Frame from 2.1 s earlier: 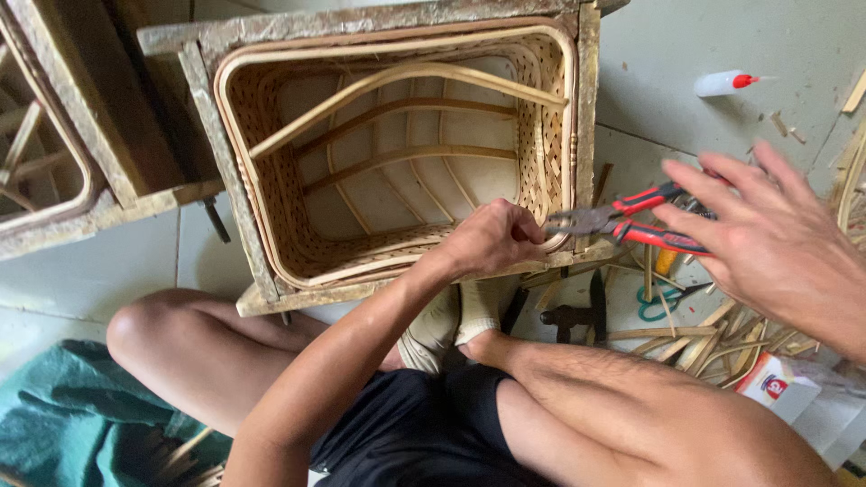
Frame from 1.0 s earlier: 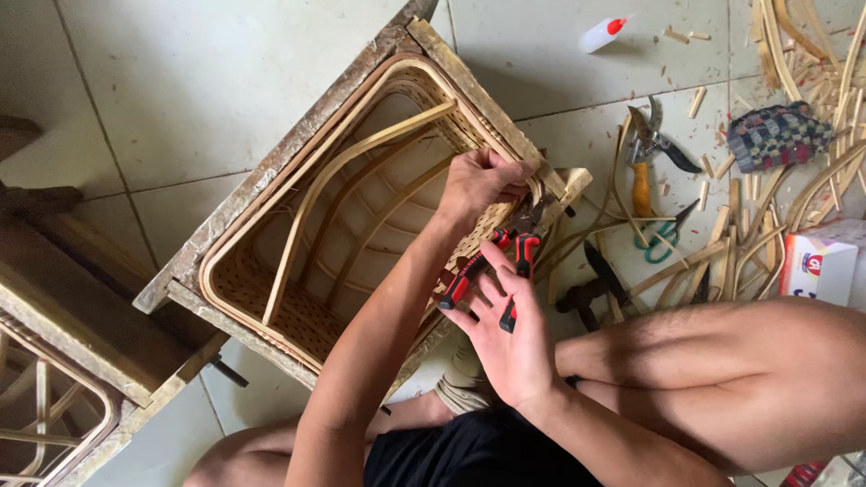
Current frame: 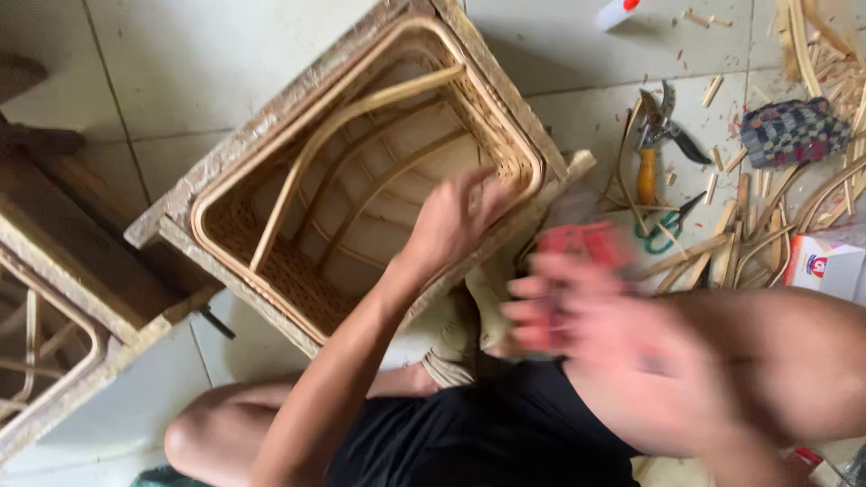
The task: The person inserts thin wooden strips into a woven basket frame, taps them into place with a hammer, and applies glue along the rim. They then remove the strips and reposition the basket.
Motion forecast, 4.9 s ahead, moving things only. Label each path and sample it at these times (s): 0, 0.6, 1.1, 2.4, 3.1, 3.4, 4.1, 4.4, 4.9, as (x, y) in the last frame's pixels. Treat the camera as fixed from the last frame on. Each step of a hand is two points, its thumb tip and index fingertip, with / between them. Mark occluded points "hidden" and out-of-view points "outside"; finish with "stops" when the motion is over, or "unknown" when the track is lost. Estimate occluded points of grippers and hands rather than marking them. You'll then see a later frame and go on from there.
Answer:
red and black pliers: (575, 254) (719, 251) (676, 251) (632, 257) stops
woven basket in wooden frame: (363, 179) (352, 166) (354, 143) (350, 194) (356, 152) (370, 149) (369, 142) (373, 143) (341, 177)
long curved wooden strip: hidden hidden hidden hidden (332, 124) (344, 153) (343, 146) (371, 154) (343, 184)
left hand: (512, 202)/(493, 173) (452, 257)/(453, 222) (453, 250)/(430, 224) (434, 289)/(393, 240) (218, 238)/(163, 202) (215, 206)/(154, 177) (204, 208)/(153, 188) (202, 222)/(172, 183) (195, 248)/(160, 211)
right hand: (570, 303)/(514, 283) (653, 306)/(650, 283) (649, 269)/(666, 276) (274, 74)/(230, 44) (200, 144)/(161, 128) (228, 170)/(191, 156) (239, 169)/(208, 163) (243, 189)/(220, 181) (275, 188)/(256, 160)

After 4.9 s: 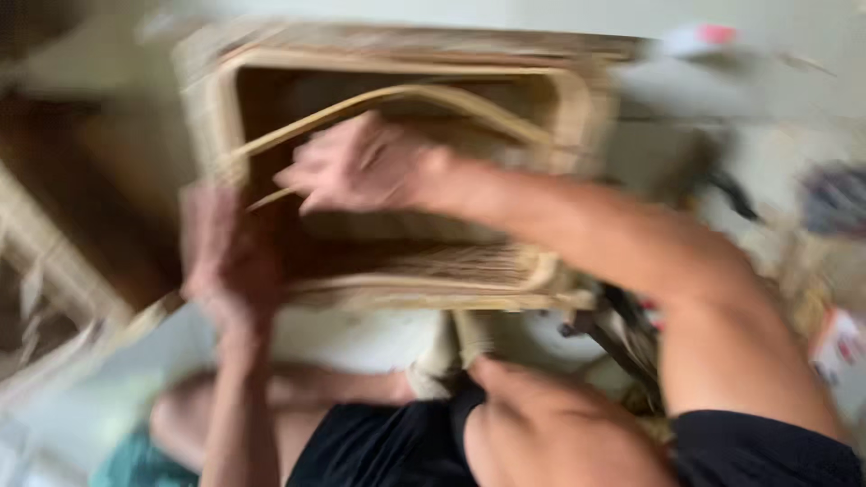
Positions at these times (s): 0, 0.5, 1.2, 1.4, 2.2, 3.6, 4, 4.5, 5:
woven basket in wooden frame: (399, 173) (407, 141) (423, 172) (412, 182) (422, 172) (422, 172) (426, 175) (425, 173) (445, 182)
long curved wooden strip: (399, 183) (430, 160) stops
short curved wooden strip: hidden (669, 211) (682, 200) (614, 188) (580, 170) (586, 145) stops
short curved wooden strip: hidden hidden hidden hidden hidden hidden (735, 196) (537, 164) (521, 168)
left hand: (247, 225)/(219, 186) (314, 211)/(272, 181) (463, 305)/(461, 264) (463, 316)/(463, 269) (472, 236)/(468, 199) (483, 306)/(489, 243) (447, 305)/(448, 275) (443, 302)/(448, 273) (458, 84)/(469, 13)
right hand: (331, 185)/(317, 153) (687, 189)/(702, 194) (696, 140)/(697, 101) (622, 111)/(632, 65) (558, 114)/(557, 76) (675, 232)/(668, 226) (715, 144)/(738, 120) (531, 116)/(538, 78) (493, 115)/(493, 74)

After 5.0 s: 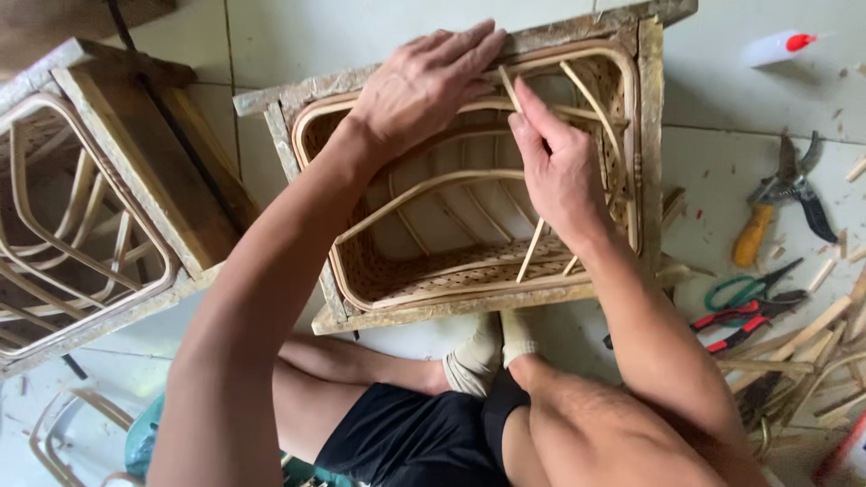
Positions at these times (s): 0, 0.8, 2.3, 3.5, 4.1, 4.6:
woven basket in wooden frame: (471, 183) (466, 152) (458, 170) (477, 145) (478, 158) (481, 154)
short curved wooden strip: (544, 169) (540, 132) stops
short curved wooden strip: hidden hidden (483, 169) (484, 133) stops
short curved wooden strip: hidden hidden hidden hidden (827, 167) (461, 156)
left hand: (485, 89)/(495, 23) (451, 229)/(458, 180) (439, 313)/(440, 273) (421, 294)/(432, 249) (445, 314)/(439, 274) (444, 302)/(434, 275)
right hand: (517, 116)/(517, 79) (742, 208)/(728, 221) (453, 119)/(454, 82) (675, 212)/(682, 215) (785, 123)/(811, 105) (405, 99)/(405, 59)

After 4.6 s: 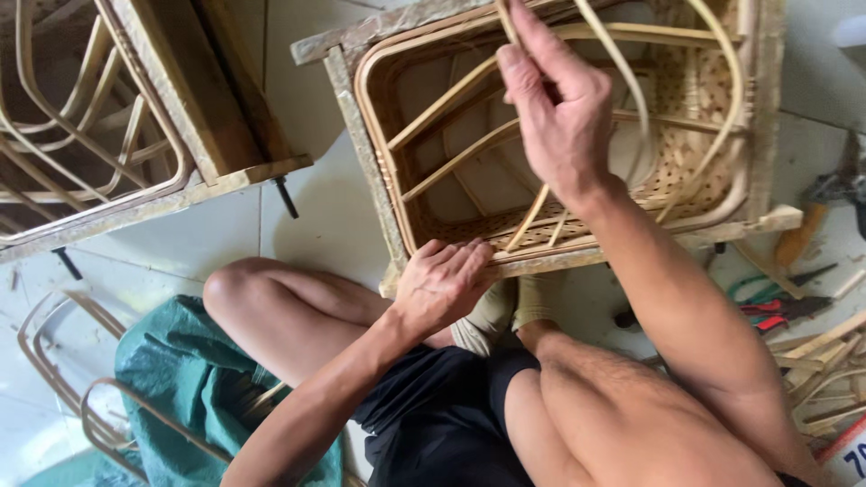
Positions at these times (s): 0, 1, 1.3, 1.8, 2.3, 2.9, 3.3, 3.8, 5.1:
dark metal hammer: (667, 345) (667, 345) (667, 345) (667, 345) (667, 345) (667, 345) hidden hidden (665, 312)
woven basket in wooden frame: (555, 124) (534, 125) (533, 121) (524, 98) (535, 99) (530, 113) (555, 103) (555, 98) (530, 93)
short curved wooden strip: (544, 122) (489, 121) (499, 133) (517, 112) stops
short curved wooden strip: hidden hidden hidden hidden (776, 252) (756, 154) (470, 115) (463, 126) (453, 127)
left hand: (489, 277)/(484, 247) (419, 47)/(466, 19) (433, 47)/(453, 28) (451, 260)/(458, 217) (456, 257)/(462, 221) (459, 270)/(450, 233) (448, 267)/(438, 241) (374, 39)/outside (448, 252)/(481, 228)
right hand: (507, 48)/(517, 0) (462, 80)/(462, 54) (477, 91)/(484, 56) (708, 237)/(730, 242) (759, 235)/(778, 225) (772, 64)/(803, 29) (450, 52)/outside (425, 65)/(424, 23) (660, 311)/(672, 303)

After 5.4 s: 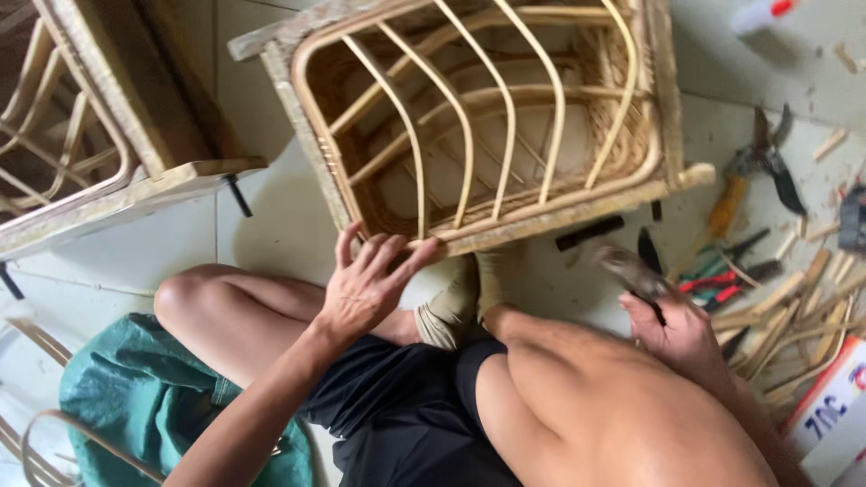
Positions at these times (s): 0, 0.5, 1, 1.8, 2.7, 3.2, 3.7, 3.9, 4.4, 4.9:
dark metal hammer: (636, 280) (514, 259) (535, 260) (306, 199) outside outside outside outside outside (706, 128)
woven basket in wooden frame: (474, 119) (507, 106) (482, 124) (515, 128) (496, 145) (461, 153) (466, 154) (474, 149) (480, 117) (471, 101)
left hand: (402, 269)/(434, 238) (405, 276)/(433, 242) (376, 252)/(337, 201) (333, 243)/(351, 223) outside/(354, 45) outside/(374, 58) outside/(376, 58) outside/(374, 59) (379, 203)/(382, 182) (419, 272)/(436, 242)
right hand: (632, 303)/(632, 282) (528, 276)/(510, 236) (552, 276)/(542, 236) (333, 217)/(316, 176) (500, 25)/(492, 10) (535, 21)/(528, 19) outside outside outside (699, 150)/(694, 153)

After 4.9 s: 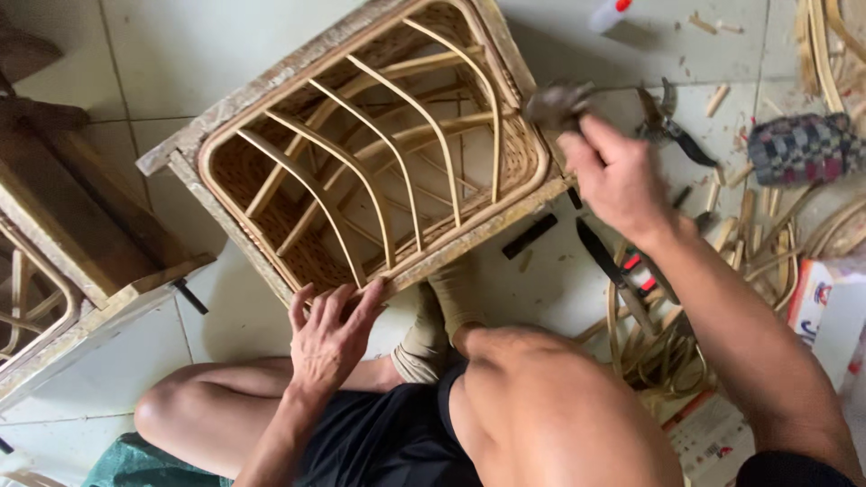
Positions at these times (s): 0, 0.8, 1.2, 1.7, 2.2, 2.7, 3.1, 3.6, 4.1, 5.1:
dark metal hammer: (568, 119) (545, 257) (501, 264) (422, 307) (248, 299) (238, 249) (248, 273) (286, 82) (313, 67) (444, 290)
woven basket in wooden frame: (372, 149) (369, 177) (365, 181) (377, 178) (366, 186) (358, 180) (325, 212) (344, 193) (342, 180) (359, 182)
left hand: (376, 312)/(379, 281) (354, 325)/(377, 294) (361, 326)/(365, 297) (382, 319)/(351, 300) (286, 320)/(288, 294) (279, 310)/(290, 290) (274, 323)/(263, 306) (358, 330)/(341, 307) (351, 325)/(359, 295) (290, 321)/(281, 305)
right hand: (574, 137)/(574, 139) (545, 277)/(548, 261) (510, 284)/(501, 251) (450, 319)/(415, 284) (284, 318)/(244, 282) (255, 274)/(231, 240) (276, 283)/(245, 243) (287, 106)/(270, 80) (335, 91)/(329, 96) (463, 307)/(445, 270)

